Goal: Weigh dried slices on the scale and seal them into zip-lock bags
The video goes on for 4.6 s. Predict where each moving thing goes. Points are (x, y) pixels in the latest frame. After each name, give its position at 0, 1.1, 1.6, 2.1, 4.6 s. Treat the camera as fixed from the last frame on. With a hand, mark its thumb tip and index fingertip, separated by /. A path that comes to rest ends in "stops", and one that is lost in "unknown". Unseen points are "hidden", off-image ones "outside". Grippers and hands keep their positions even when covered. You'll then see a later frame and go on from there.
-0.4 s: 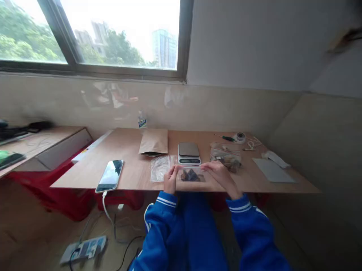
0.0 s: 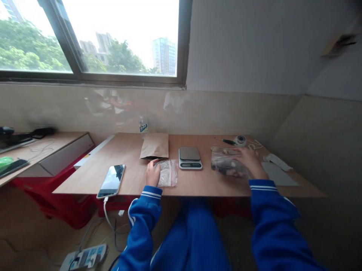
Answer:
left hand: (158, 165)/(158, 160) (155, 158)/(155, 158) stops
right hand: (233, 155)/(234, 150) (161, 168)/(158, 168) unknown

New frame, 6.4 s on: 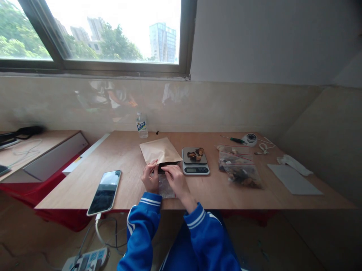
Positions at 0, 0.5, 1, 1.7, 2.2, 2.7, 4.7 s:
left hand: (157, 167)/(158, 166) (159, 167)/(159, 166) (157, 168)/(158, 167) (151, 166)/(152, 166) (148, 166)/(148, 166) (149, 166)/(148, 165) (156, 168)/(155, 171)
right hand: (169, 174)/(162, 172) (195, 164)/(191, 157) (164, 169)/(159, 167) (191, 160)/(189, 158) (177, 161)/(174, 160) (190, 159)/(186, 157) (152, 164)/(152, 162)

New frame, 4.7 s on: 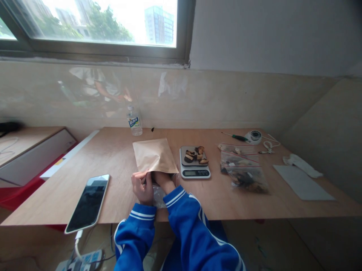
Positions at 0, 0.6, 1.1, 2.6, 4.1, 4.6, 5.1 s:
brown kraft paper pouch: (155, 157) (155, 158) (150, 158) (153, 156) (151, 148) stops
clear zip-lock bag with red seal: (159, 197) (159, 197) (159, 197) (159, 197) (159, 197) (159, 197) (169, 188)
left hand: (149, 173)/(147, 176) (139, 173)/(138, 175) (139, 172)/(137, 173) (147, 172)/(145, 176) (144, 171)/(146, 165) (158, 179)/(163, 178) (171, 187)/(169, 184)
right hand: (145, 167)/(145, 164) (160, 186)/(156, 178) (193, 162)/(190, 162) (160, 176)/(156, 177) (182, 201)/(174, 198) (184, 199)/(177, 195) (185, 194)/(179, 191)

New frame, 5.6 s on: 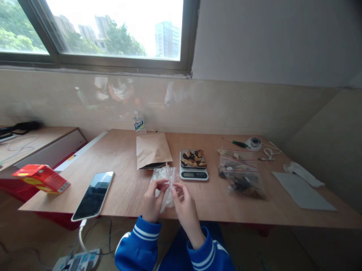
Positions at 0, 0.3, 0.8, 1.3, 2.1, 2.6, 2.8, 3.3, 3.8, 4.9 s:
clear zip-lock bag with red seal: (165, 187) (171, 192) (164, 184) (174, 182) (174, 186) (167, 184) (165, 183) (166, 183) (167, 185) (161, 186)
bunch of dried brown slices: (193, 159) (193, 159) (193, 159) (192, 158) (186, 160) (192, 156) (192, 156) (195, 152) (168, 184) (159, 186)
left hand: (166, 186)/(166, 181) (172, 189)/(174, 180) (158, 182)/(156, 175) (167, 180)/(165, 174) (167, 183)/(166, 183) (156, 183)/(156, 183) (155, 183)/(155, 182) (157, 183)/(156, 182) (156, 183)/(156, 182) (146, 182)/(145, 182)
right hand: (173, 189)/(172, 186) (177, 188)/(176, 190) (193, 166)/(197, 159) (194, 161)/(197, 159) (178, 169)/(178, 158) (179, 157)/(183, 148) (184, 158)/(183, 155) (192, 144)/(190, 142) (177, 158)/(172, 152) (200, 155)/(198, 150)

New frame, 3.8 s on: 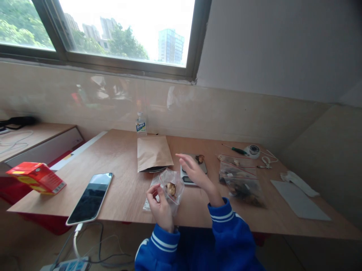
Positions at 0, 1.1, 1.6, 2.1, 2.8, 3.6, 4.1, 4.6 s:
clear zip-lock bag with red seal: (170, 190) (163, 190) (163, 190) (159, 190) (159, 191) (161, 192) (183, 194) (198, 220)
bunch of dried brown slices: (171, 189) (162, 190) (162, 190) (157, 190) (159, 190) (158, 188) (182, 189) (197, 220)
left hand: (159, 187)/(158, 186) (148, 186)/(147, 185) (148, 186)/(147, 185) (140, 187)/(140, 186) (140, 187)/(140, 186) (146, 189)/(146, 188) (165, 195)/(164, 191) (180, 205)/(182, 190)
right hand: (181, 162)/(176, 156) (201, 160)/(199, 155) (203, 157)/(207, 154) (172, 172)/(167, 171) (169, 166)/(171, 170) (161, 187)/(153, 186) (183, 204)/(183, 189) (199, 237)/(192, 207)

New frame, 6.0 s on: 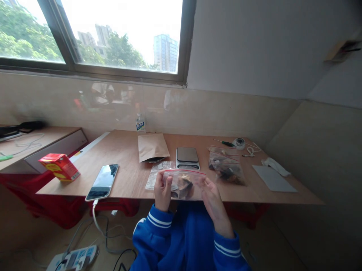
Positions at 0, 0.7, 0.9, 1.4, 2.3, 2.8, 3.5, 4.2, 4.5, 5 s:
clear zip-lock bag with red seal: (183, 185) (194, 186) (194, 187) (189, 190) (189, 188) (189, 186) (189, 187) (187, 188) stops
bunch of dried brown slices: (184, 187) (194, 187) (195, 188) (186, 193) (187, 190) (186, 187) (186, 188) (185, 189) stops
left hand: (171, 176)/(170, 174) (167, 170)/(172, 172) (178, 176)/(177, 179) (171, 174)/(171, 176) (169, 173)/(170, 176) (172, 175)/(172, 175) (172, 178)/(172, 177) (172, 178)/(170, 177) (175, 179)/(174, 180) (175, 179)/(174, 180)
right hand: (200, 178)/(195, 173) (209, 177)/(208, 177) (208, 178)/(206, 176) (202, 183)/(199, 183) (208, 178)/(203, 178) (206, 178)/(205, 178) (207, 180)/(205, 179) (205, 180)/(203, 178) (199, 182)/(197, 180) (201, 181)/(199, 181)

